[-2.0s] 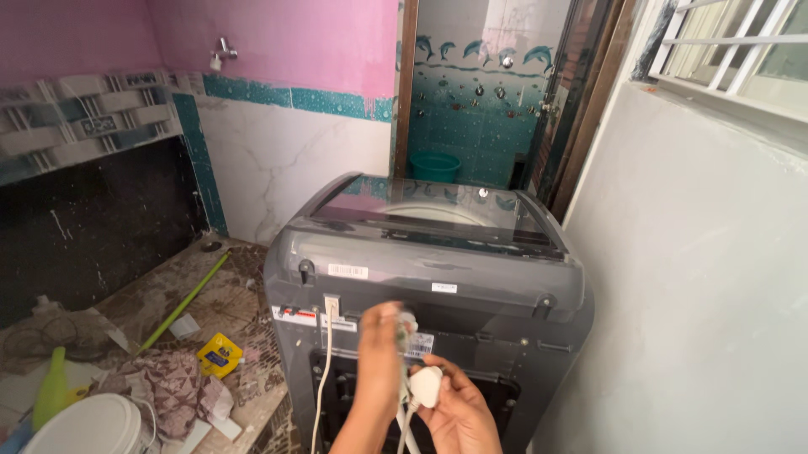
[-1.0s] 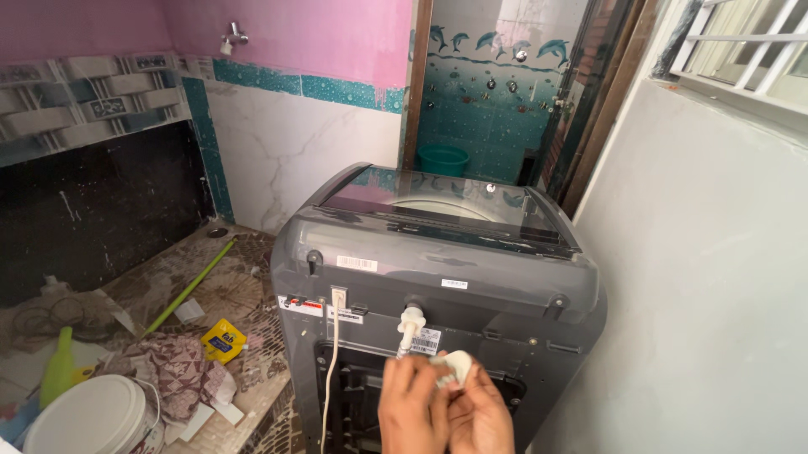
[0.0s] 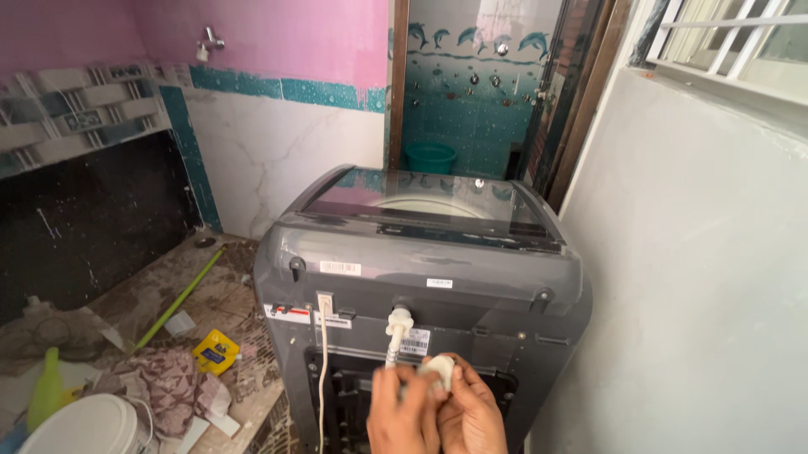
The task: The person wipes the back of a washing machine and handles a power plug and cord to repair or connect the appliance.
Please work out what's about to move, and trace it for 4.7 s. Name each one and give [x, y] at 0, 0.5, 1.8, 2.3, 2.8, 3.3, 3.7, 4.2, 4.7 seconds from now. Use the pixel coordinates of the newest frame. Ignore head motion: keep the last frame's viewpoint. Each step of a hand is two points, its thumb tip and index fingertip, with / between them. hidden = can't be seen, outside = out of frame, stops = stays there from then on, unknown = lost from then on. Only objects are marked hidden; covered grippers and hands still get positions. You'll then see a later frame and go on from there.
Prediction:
white power plug with cord: [439, 371] [434, 377] [432, 375] [429, 381] [422, 396] [443, 406] [439, 399] [435, 391] [417, 375]
pale green patterned cloth: [417, 382] [415, 404] [407, 401] [409, 409] [396, 399] [412, 403] [438, 415] [414, 393] [395, 387]
left hand: [437, 386]/[434, 370] [427, 413]/[431, 395] [430, 407]/[427, 390] [433, 411]/[433, 391] [404, 356]/[403, 354] [428, 404]/[427, 395] [450, 414]/[445, 401] [432, 391]/[425, 378] [408, 368]/[407, 352]
right hand: [457, 368]/[441, 357] [455, 372]/[438, 362] [451, 374]/[452, 374] [451, 377]/[441, 373] [445, 383]/[433, 377] [468, 379]/[452, 388] [467, 381]/[459, 393] [455, 370]/[440, 367] [431, 390]/[423, 361]

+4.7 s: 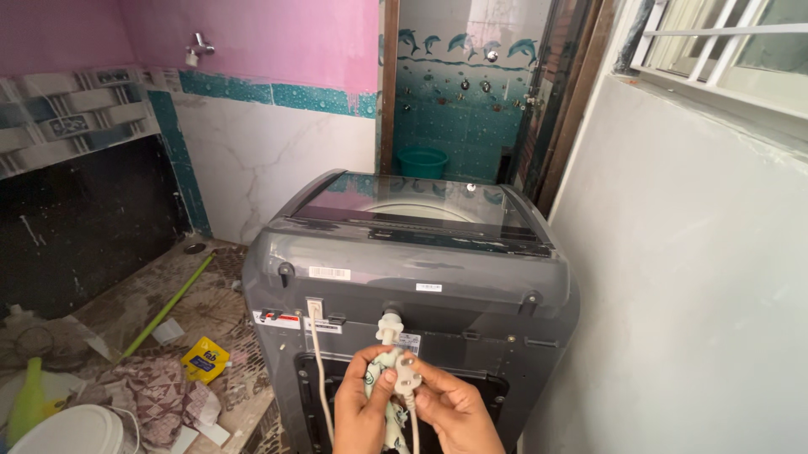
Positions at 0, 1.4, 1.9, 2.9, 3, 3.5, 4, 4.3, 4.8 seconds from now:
white power plug with cord: [405, 376] [418, 365] [430, 366] [415, 379] [411, 381] [403, 382] [421, 400] [408, 414] [383, 389]
pale green patterned cloth: [383, 388] [378, 392] [408, 379] [393, 385] [398, 408] [387, 387] [417, 438] [401, 437] [387, 430]
left hand: [395, 369]/[394, 353] [385, 394]/[388, 378] [421, 403]/[417, 390] [403, 402]/[391, 365] [402, 406]/[393, 381] [399, 413]/[385, 388] [425, 415]/[439, 415] [418, 402]/[432, 408] [364, 384]/[374, 388]
right hand: [419, 390]/[411, 361] [440, 369]/[421, 336] [433, 377]/[436, 341] [415, 387]/[424, 365] [414, 395]/[423, 373] [403, 395]/[415, 371] [439, 405]/[420, 372] [426, 420]/[397, 397] [380, 408]/[388, 378]

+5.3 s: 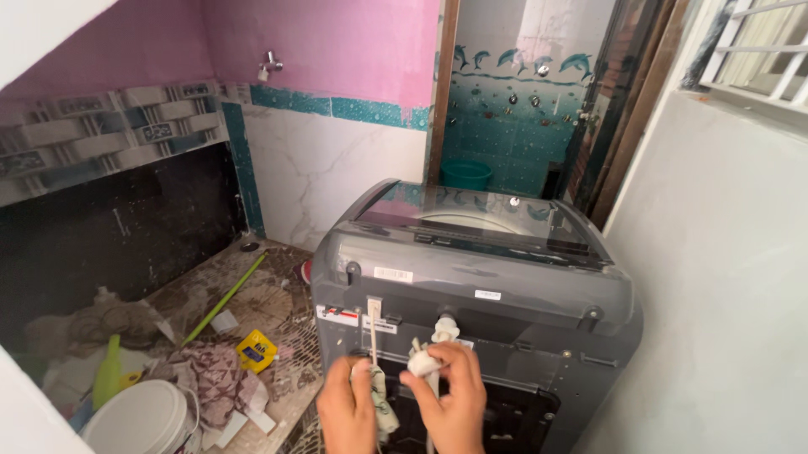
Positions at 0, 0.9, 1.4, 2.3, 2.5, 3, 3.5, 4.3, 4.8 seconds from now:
white power plug with cord: [423, 362] [304, 295] [315, 299] [324, 301] stops
pale green patterned cloth: [380, 401] [306, 329] [312, 330] [362, 390] [373, 327] [402, 322] [402, 345] [408, 339] [351, 356]
left hand: [371, 369]/[366, 361] [314, 301]/[305, 278] [326, 308]/[312, 288] [348, 372]/[327, 378] [382, 343]/[356, 319] [409, 345]/[415, 321] [402, 366]/[410, 342] [403, 349]/[398, 331] [354, 363]/[344, 349]
right hand: [407, 377]/[428, 352] [390, 265]/[408, 231] [387, 257]/[410, 231] [398, 258]/[412, 234] stops

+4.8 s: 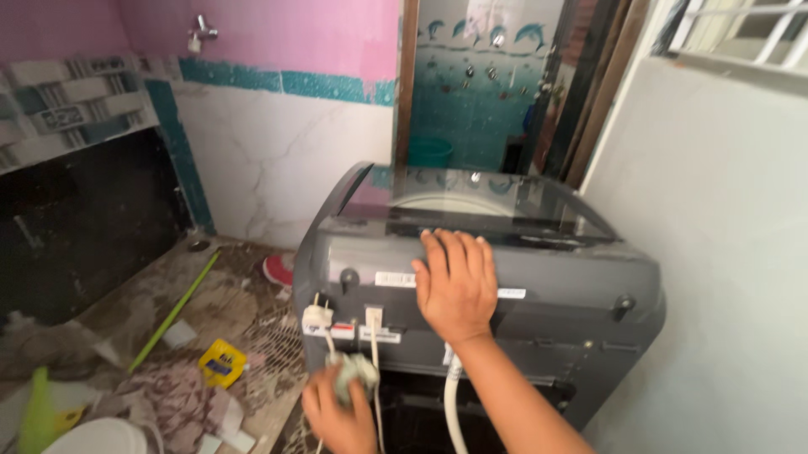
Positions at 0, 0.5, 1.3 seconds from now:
pale green patterned cloth: [355, 375] [364, 374] [359, 355]

